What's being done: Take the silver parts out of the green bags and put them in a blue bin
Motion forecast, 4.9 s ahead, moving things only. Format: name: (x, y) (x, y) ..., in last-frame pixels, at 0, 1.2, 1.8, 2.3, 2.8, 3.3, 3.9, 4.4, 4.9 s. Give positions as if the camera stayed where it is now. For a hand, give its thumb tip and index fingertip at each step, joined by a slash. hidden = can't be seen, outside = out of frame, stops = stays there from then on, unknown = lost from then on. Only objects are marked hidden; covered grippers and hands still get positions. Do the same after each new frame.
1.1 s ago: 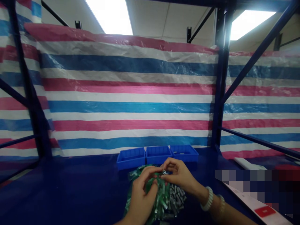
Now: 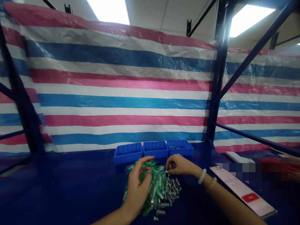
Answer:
silver metal part: hidden (160, 170) (161, 162) hidden hidden hidden hidden hidden hidden
silver metal part: hidden hidden hidden hidden hidden (173, 195) (182, 203) (183, 161) (178, 146)
left hand: (150, 169)/(152, 159) (160, 179)/(165, 170) (155, 172)/(159, 163) (152, 171)/(159, 162) (151, 170)/(156, 163) (164, 191)/(170, 176) (182, 219)/(183, 203) (152, 192)/(161, 184) (160, 216)/(163, 215)
right hand: (170, 170)/(167, 170) (159, 172)/(160, 168) (160, 168)/(162, 161) (175, 144)/(173, 141) (171, 208)/(164, 205) (176, 197)/(174, 195) (185, 207)/(179, 204) (183, 163)/(182, 160) (179, 149)/(177, 147)

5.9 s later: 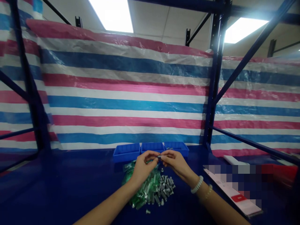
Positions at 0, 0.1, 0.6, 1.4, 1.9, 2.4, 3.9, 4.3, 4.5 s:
silver metal part: hidden hidden hidden hidden hidden (142, 208) (159, 162) (164, 152) (172, 142)
left hand: (160, 159)/(159, 156) (160, 158)/(158, 157) (157, 166)/(160, 158) (149, 165)/(157, 159) (137, 210)/(137, 210) (137, 207)/(140, 210) (156, 171)/(159, 161) (153, 169)/(163, 162) (159, 184)/(164, 186)
right hand: (161, 157)/(161, 157) (161, 158)/(162, 155) (163, 158)/(161, 155) (176, 143)/(176, 141) (174, 149)/(173, 149) (173, 150)/(171, 149) (158, 164)/(158, 162) (164, 154)/(164, 151) (172, 144)/(171, 141)

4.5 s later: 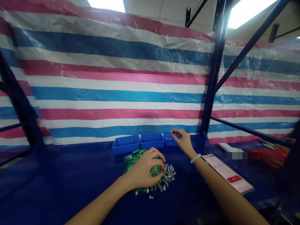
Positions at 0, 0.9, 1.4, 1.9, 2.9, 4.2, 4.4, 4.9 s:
silver metal part: hidden hidden (153, 154) (158, 155) (162, 142) hidden hidden hidden
left hand: (161, 173)/(165, 174) (164, 167)/(165, 164) (155, 154)/(157, 155) (159, 161)/(161, 155) (149, 163)/(158, 151) (133, 146)/(141, 140) (156, 172)/(160, 157) (156, 185)/(163, 167)
right hand: (172, 135)/(170, 132) (170, 136)/(168, 140) (155, 154)/(156, 155) (160, 156)/(158, 155) (162, 144)/(163, 142) (168, 151)/(162, 149) (164, 159)/(160, 161) (164, 156)/(160, 157)

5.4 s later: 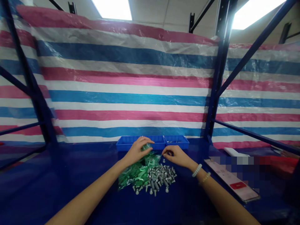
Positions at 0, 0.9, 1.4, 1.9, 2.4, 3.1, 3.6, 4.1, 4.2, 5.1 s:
green plastic bags: (139, 169) (139, 170) (138, 167) (140, 166) (136, 162) (132, 162) stops
silver metal part: hidden hidden hidden hidden hidden (158, 163) (155, 165) (161, 156) (160, 155) (171, 142)
left hand: (152, 149)/(155, 144) (147, 158)/(150, 155) (143, 181)/(149, 167) (141, 163)/(147, 160) (147, 164)/(156, 161) (149, 160)/(152, 155) (156, 172)/(159, 163) (150, 168)/(158, 157) (150, 168)/(158, 156) (158, 197)/(157, 184)
right hand: (165, 155)/(162, 156) (164, 146)/(162, 146) (162, 153)/(162, 152) (153, 175)/(153, 175) (156, 179)/(157, 182) (159, 168)/(160, 165) (155, 166)/(153, 164) (156, 162)/(157, 156) (156, 161)/(156, 155) (173, 141)/(172, 138)

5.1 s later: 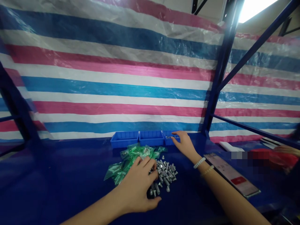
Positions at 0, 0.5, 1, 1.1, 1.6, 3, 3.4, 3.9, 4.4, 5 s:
silver metal part: hidden (153, 158) (157, 153) (159, 153) (157, 155) hidden hidden hidden hidden hidden
left hand: (159, 199)/(157, 184) (150, 163)/(151, 159) (151, 165)/(156, 153) (152, 167)/(157, 152) (154, 171)/(157, 156) (143, 170)/(155, 165) (151, 176)/(160, 176) (162, 200)/(170, 196) (155, 164)/(156, 160) (148, 170)/(153, 157)
right hand: (172, 137)/(171, 134) (154, 155)/(153, 160) (156, 156)/(156, 152) (158, 156)/(156, 152) (156, 158)/(153, 153) (168, 183)/(160, 186) (166, 188)/(164, 187) (159, 158)/(158, 155) stops

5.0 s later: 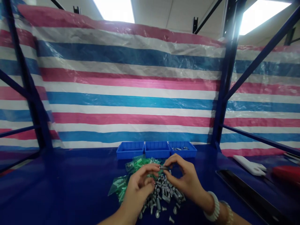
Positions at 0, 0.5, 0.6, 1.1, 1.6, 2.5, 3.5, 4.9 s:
silver metal part: (164, 167) (172, 149) (177, 139) hidden hidden hidden hidden hidden
left hand: (155, 186)/(159, 172) (149, 184)/(155, 176) (149, 184)/(156, 176) (149, 178)/(154, 170) (148, 182)/(155, 171) (160, 186)/(165, 178) (153, 190)/(165, 175) (148, 181)/(155, 173)
right hand: (166, 171)/(166, 168) (173, 151)/(170, 146) (178, 144)/(174, 139) (171, 183)/(171, 183) (169, 207)/(167, 197) (168, 176)/(164, 172) (162, 179)/(163, 170) (162, 219)/(159, 205)

